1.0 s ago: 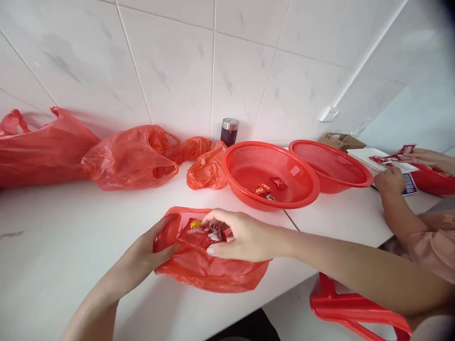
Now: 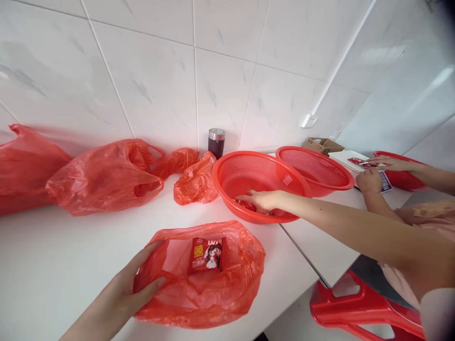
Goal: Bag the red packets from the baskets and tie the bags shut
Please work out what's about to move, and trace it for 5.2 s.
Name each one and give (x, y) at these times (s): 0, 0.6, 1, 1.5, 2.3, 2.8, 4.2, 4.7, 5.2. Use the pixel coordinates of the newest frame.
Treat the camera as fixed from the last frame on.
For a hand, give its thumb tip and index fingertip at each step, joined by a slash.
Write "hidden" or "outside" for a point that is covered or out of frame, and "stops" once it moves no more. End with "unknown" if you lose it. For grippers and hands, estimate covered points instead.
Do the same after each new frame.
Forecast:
red plastic bag: (203, 275) (202, 274) (203, 287) (202, 277) (202, 273) (201, 275) (197, 280) (167, 258) (164, 243)
bunch of small red snack packets: (255, 206) (251, 190) (186, 273) (183, 281) (183, 281) (183, 281) (182, 264) hidden hidden
small red wrapped candy: hidden hidden hidden hidden (252, 186) (248, 195) hidden hidden hidden
left hand: (164, 274)/(165, 237) (166, 272)/(165, 233) (166, 273)/(167, 231) (162, 273)/(165, 234) (164, 265)/(160, 228) (165, 266)/(161, 228) (139, 260)/(143, 233) (47, 194)/(43, 169) outside
right hand: (255, 217)/(241, 198) (253, 184)/(247, 182) (192, 257)/(172, 258) (237, 197)/(228, 189) (254, 199)/(249, 196) (255, 210)/(248, 205) (252, 271)/(256, 280) (247, 144)/(249, 123) (219, 124)/(207, 100)

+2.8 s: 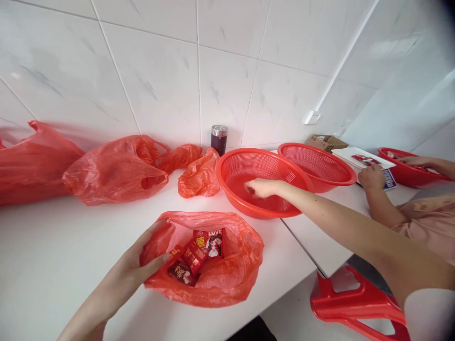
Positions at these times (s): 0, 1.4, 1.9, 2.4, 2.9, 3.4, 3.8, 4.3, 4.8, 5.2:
red plastic bag: (204, 259) (201, 262) (174, 234) (171, 221) (142, 274) (161, 254) (168, 275) (168, 281) (160, 242) (157, 280)
bunch of small red snack packets: (187, 264) (187, 250) hidden hidden hidden hidden hidden hidden hidden hidden
left hand: (171, 249)/(167, 216) (148, 243)/(151, 220) (74, 176)/(68, 155) (10, 121)/(36, 135) (74, 124)/(107, 104) (140, 175)/(147, 155) unknown
right hand: (255, 203)/(249, 199) (251, 257)/(254, 263) (245, 134)/(247, 115) (220, 116)/(210, 94) (124, 143)/(126, 147) (133, 134)/(127, 137) (113, 140)/(131, 145) (158, 165)/(170, 173) (159, 167)/(143, 167) (154, 197)/(161, 204)

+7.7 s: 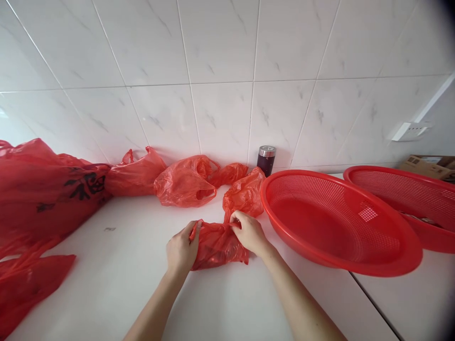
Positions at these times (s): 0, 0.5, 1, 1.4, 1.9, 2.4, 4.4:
left hand: (198, 224)/(201, 227) (200, 227)/(203, 226) (214, 230)/(217, 232) (211, 228)/(215, 236) (196, 226)/(201, 236) (193, 229)/(198, 228) unknown
right hand: (235, 225)/(233, 226) (241, 221)/(237, 220) (227, 220)/(232, 223) (237, 212)/(239, 221) (248, 210)/(246, 216) (249, 209)/(246, 215) (231, 220)/(236, 222)

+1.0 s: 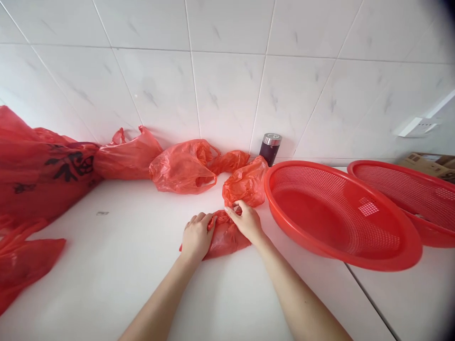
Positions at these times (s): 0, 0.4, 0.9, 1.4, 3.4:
left hand: (214, 218)/(216, 220) (211, 216)/(214, 224) (196, 214)/(201, 224) (193, 217)/(198, 216) unknown
right hand: (227, 209)/(233, 211) (238, 201)/(240, 210) (250, 199)/(247, 206) (251, 198)/(247, 204) (232, 209)/(236, 211)

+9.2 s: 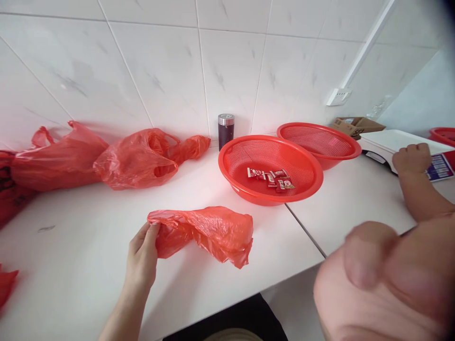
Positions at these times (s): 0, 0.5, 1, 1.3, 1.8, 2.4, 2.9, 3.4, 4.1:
red plastic bag: (203, 233) (198, 233) (201, 238) (196, 239) (226, 257) (228, 235) (228, 246) (218, 232) (215, 232)
bunch of red and white candy packets: (267, 177) (267, 177) (267, 177) (267, 177) (263, 175) (250, 171) (214, 230) (213, 220) (213, 220)
left hand: (160, 222)/(168, 225) (154, 225)/(161, 225) (175, 238)/(181, 217) (146, 252)/(165, 226) (172, 250)/(179, 223) (183, 226)/(189, 205) (184, 236)/(188, 204) (184, 230)/(187, 202) (180, 219)/(182, 218)
right hand: (370, 154)/(364, 144) (224, 225)/(215, 218) (220, 244)/(203, 216) (228, 242)/(214, 215) (256, 181)/(259, 162) (254, 178)/(249, 172) (220, 233)/(203, 230) (244, 181)/(241, 176) (220, 208)/(221, 200)

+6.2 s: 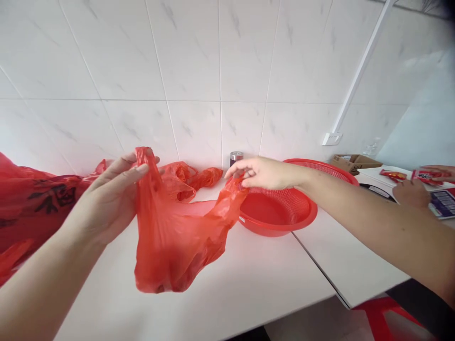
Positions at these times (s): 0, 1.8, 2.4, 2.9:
red plastic bag: (181, 242) (206, 253) (190, 247) (175, 221)
left hand: (139, 160)/(139, 153) (176, 234)/(182, 209) (153, 204)/(154, 181) (132, 184)/(125, 157)
right hand: (246, 177)/(229, 171) (205, 247)/(210, 250) (246, 222)/(247, 221) (231, 169)/(223, 167)

